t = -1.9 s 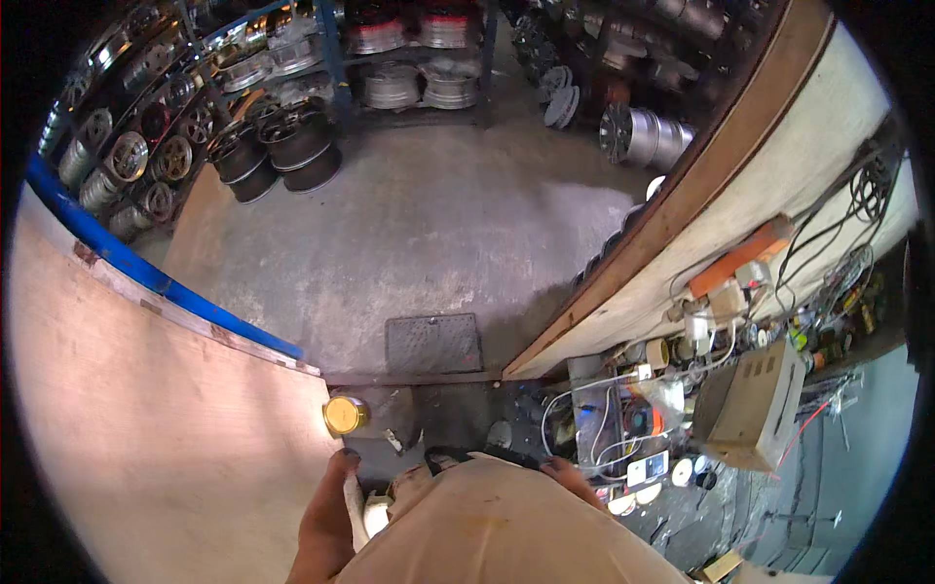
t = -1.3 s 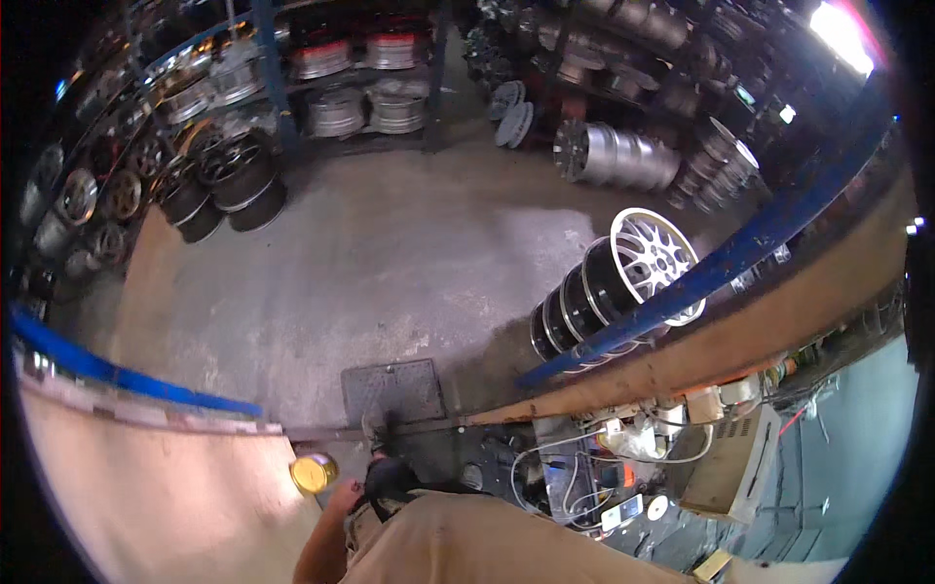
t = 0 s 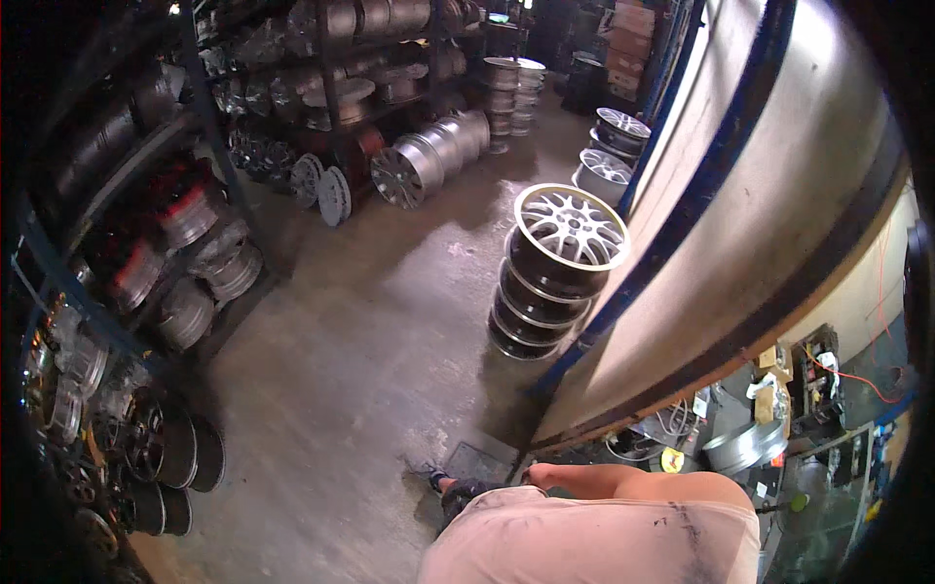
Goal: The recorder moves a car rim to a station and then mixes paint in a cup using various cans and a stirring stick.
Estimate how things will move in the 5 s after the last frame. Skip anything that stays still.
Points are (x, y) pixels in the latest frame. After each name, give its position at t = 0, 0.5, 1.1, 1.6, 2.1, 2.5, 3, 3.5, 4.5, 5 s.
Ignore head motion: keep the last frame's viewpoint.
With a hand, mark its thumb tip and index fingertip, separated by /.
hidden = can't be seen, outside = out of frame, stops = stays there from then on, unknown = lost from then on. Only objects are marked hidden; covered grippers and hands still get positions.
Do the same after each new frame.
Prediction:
silver spoked car rim with yellow taped edge: (568, 234) (568, 234) (568, 234) (568, 234) (568, 234) (568, 234) (568, 234) (568, 234) (509, 278) (524, 344)
left hand: (375, 553)/(373, 549) (396, 552)/(395, 549) (415, 548)/(414, 545) (455, 513)/(454, 511) (498, 523)/(502, 518) (509, 504)/(511, 491) (509, 475)/(516, 457) (469, 446)/(471, 440) (396, 310)/(410, 310) (422, 397)/(431, 393)
right hand: (527, 492)/(528, 485) (487, 435)/(494, 430) (610, 437)/(614, 433) (587, 456)/(590, 450) (556, 380)/(561, 377) (621, 450)/(630, 450) (598, 397)/(602, 398) (626, 368)/(630, 377) (619, 224)/(599, 237) (645, 315)/(641, 306)

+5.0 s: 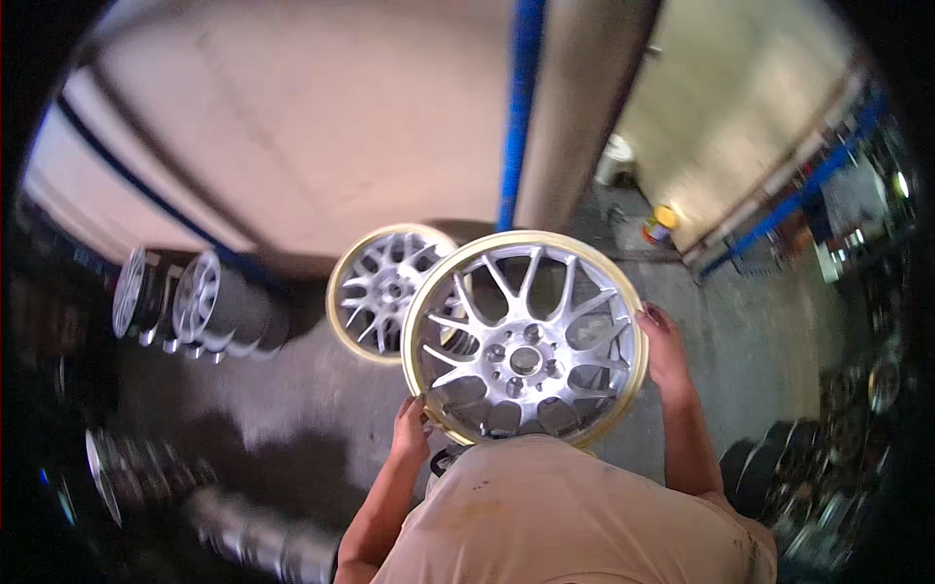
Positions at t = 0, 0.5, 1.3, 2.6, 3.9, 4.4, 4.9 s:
silver spoked car rim with yellow taped edge: (524, 343) (535, 347) (586, 397) (584, 378) (562, 352) (596, 324) (525, 336)
left hand: (422, 398)/(430, 393) (430, 396)/(434, 389) (486, 385)/(480, 378) (481, 357)/(472, 350) (448, 370)/(446, 361) (481, 317)/(473, 304) (416, 377)/(413, 368)
right hand: (645, 314)/(641, 306) (655, 329)/(650, 322) (695, 440)/(695, 431) (690, 425)/(688, 421) (678, 376)/(684, 369) (701, 368)/(708, 358) (638, 336)/(650, 324)

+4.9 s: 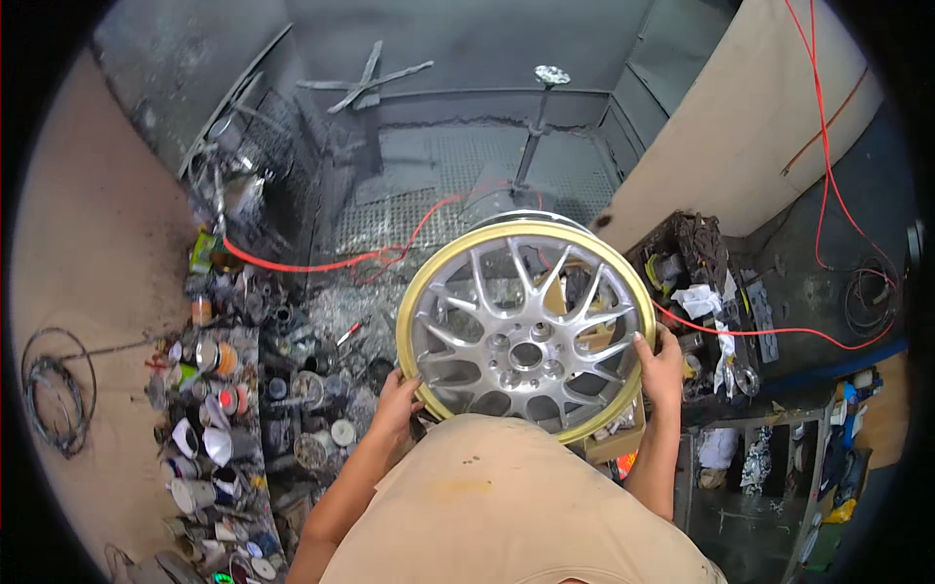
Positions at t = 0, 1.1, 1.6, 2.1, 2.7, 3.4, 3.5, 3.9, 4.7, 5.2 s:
silver spoked car rim with yellow taped edge: (526, 336) (507, 278) (502, 257) (517, 183) stops
metal spray gun with cup: (222, 164) (222, 164) (222, 164) (222, 164) (222, 164) (180, 455) (185, 468) (187, 493) (214, 477) outside
red air hose with metal coupling: (321, 267) (321, 267) (321, 267) (321, 267) (321, 267) (321, 267) (321, 267) (321, 267) (279, 563) outside
left hand: (417, 376)/(415, 368) (386, 332)/(387, 325) (362, 280)/(358, 257) (395, 495)/(387, 490) (498, 545)/(499, 542) (445, 583)/(447, 581) outside outside (285, 569)/(283, 561) outside
right hand: (639, 337)/(650, 326) (665, 253)/(661, 280) (631, 209)/(625, 217) (541, 397)/(532, 392) (306, 472)/(316, 467) (187, 517)/(196, 507) (188, 523)/(191, 513) (185, 524)/(185, 503) (218, 526)/(218, 525) outside

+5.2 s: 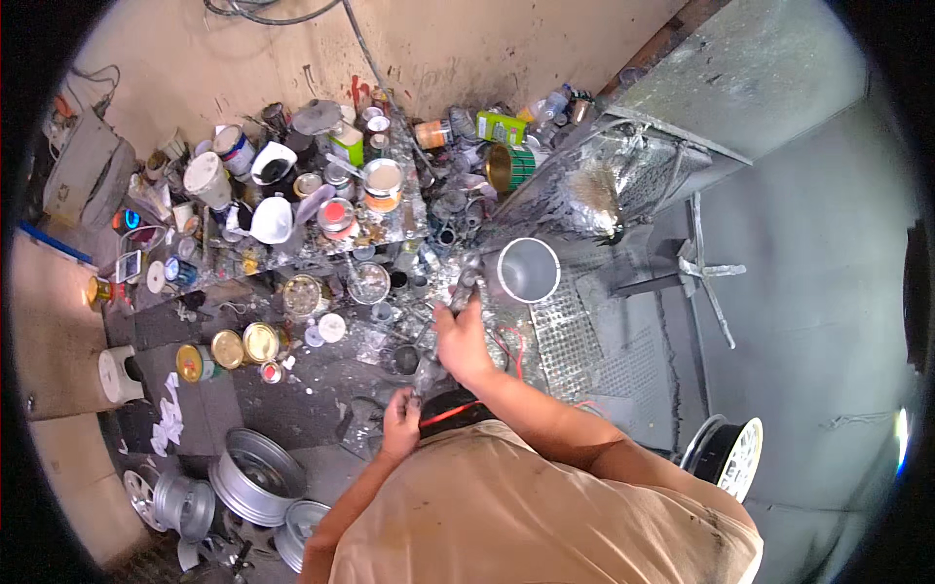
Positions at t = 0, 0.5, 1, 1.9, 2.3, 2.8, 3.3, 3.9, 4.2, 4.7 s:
metal spray gun with cup: (497, 280) (417, 282) (373, 346) (371, 338) stops
red air hose with metal coupling: (447, 415) (465, 448) (499, 510) (510, 510) (525, 488) (512, 466) (485, 479) (447, 473) (433, 469) (423, 454)
left hand: (414, 398)/(417, 394) (370, 444)/(360, 446) (406, 449)/(394, 446) (403, 443)/(395, 445) (400, 443)/(392, 445) (377, 445)/(371, 444) (373, 449)/(367, 447) (368, 424)/(360, 419) (341, 444)/(330, 442) (285, 446)/(281, 444)
right hand: (438, 305)/(451, 288) (394, 301)/(395, 302) (367, 366)/(371, 353) (376, 374)/(377, 372) (371, 385)/(374, 382) (372, 399)/(376, 392) (388, 444)/(393, 439) (449, 416)/(453, 410) (455, 369)/(461, 363) (283, 381)/(289, 374)

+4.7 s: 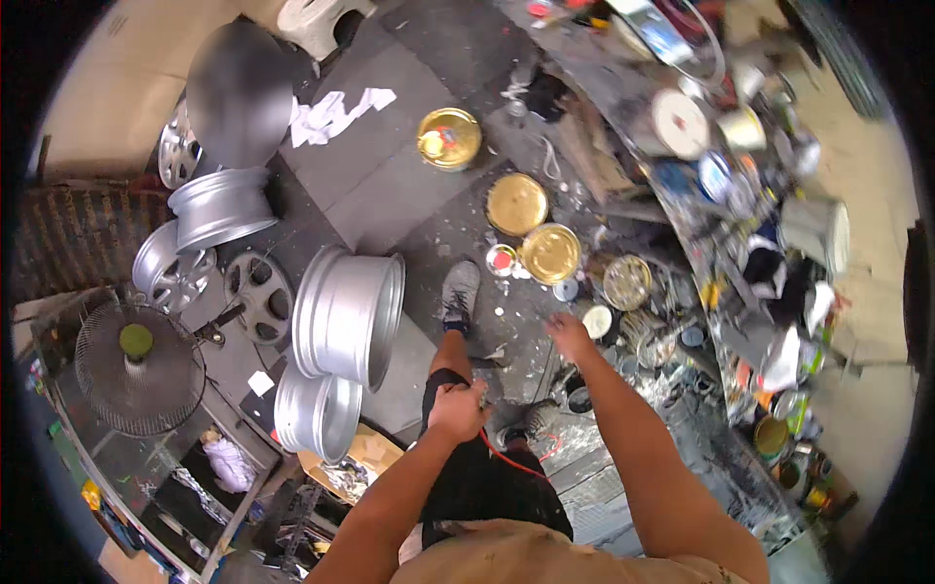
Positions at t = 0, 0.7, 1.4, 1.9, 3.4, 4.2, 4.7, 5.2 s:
red air hose with metal coupling: (511, 463) (468, 398) (481, 410) (500, 451) (508, 478) stops
green and white can with gold spouted top: (449, 142) (444, 141) (442, 170) (544, 316) (582, 446) (587, 448) (597, 457) (618, 463)
left hand: (489, 409)/(479, 390) (466, 360)/(455, 349) (467, 363)/(457, 347) (479, 396)/(472, 382) (493, 406)/(487, 392) stops
right hand: (542, 323)/(547, 318) (448, 139)/(444, 136) (424, 176)/(431, 174) (538, 330)/(547, 330) (609, 413)/(605, 413) (614, 412)/(610, 414) (617, 422)/(615, 422) (637, 431)/(636, 432)

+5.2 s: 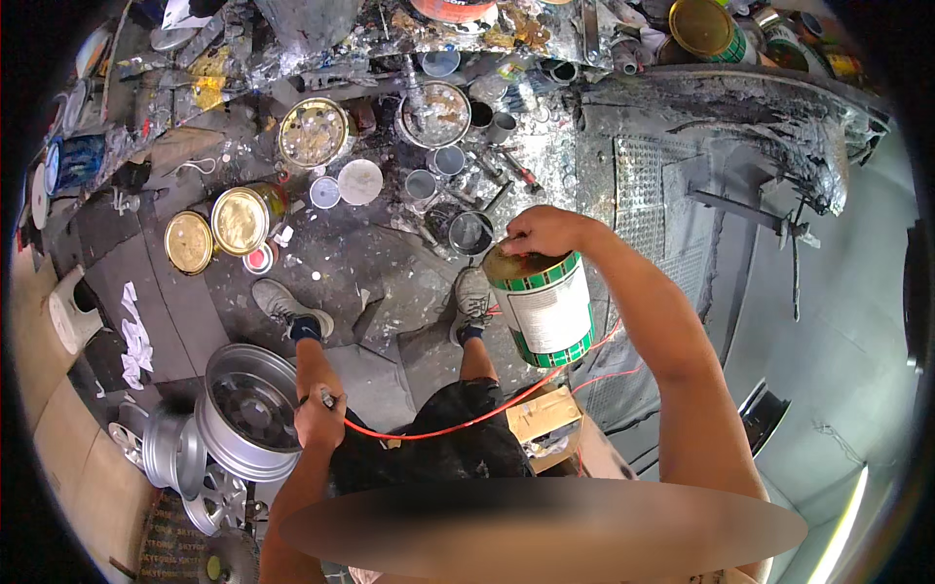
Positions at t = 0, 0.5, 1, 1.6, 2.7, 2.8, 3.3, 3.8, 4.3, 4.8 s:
red air hose with metal coupling: (453, 428) (451, 428) (450, 426) (453, 422) (455, 418) (456, 419) (452, 419) (437, 426) (398, 419) (385, 431)
green and white can with gold spouted top: (542, 302) (568, 280) (573, 259) (583, 245) (602, 240) (602, 242) (589, 245) (433, 267) (348, 237) (286, 250)
left hand: (343, 399)/(326, 393) (340, 401)/(324, 393) (340, 397)/(323, 391) (340, 394)/(324, 386) (343, 391)/(326, 382) (342, 391)/(326, 382) (337, 395)/(322, 386) (330, 399)/(314, 393) (311, 393)/(299, 386) (299, 400)/(285, 390)
right hand: (505, 253)/(519, 247) (534, 212)/(548, 216) (543, 183)/(555, 194) (546, 171)/(557, 181) (574, 168)/(584, 181) (574, 170)/(582, 182) (551, 178)/(561, 186) (430, 250)/(433, 232) (333, 270)/(328, 263) (411, 262)/(420, 258)

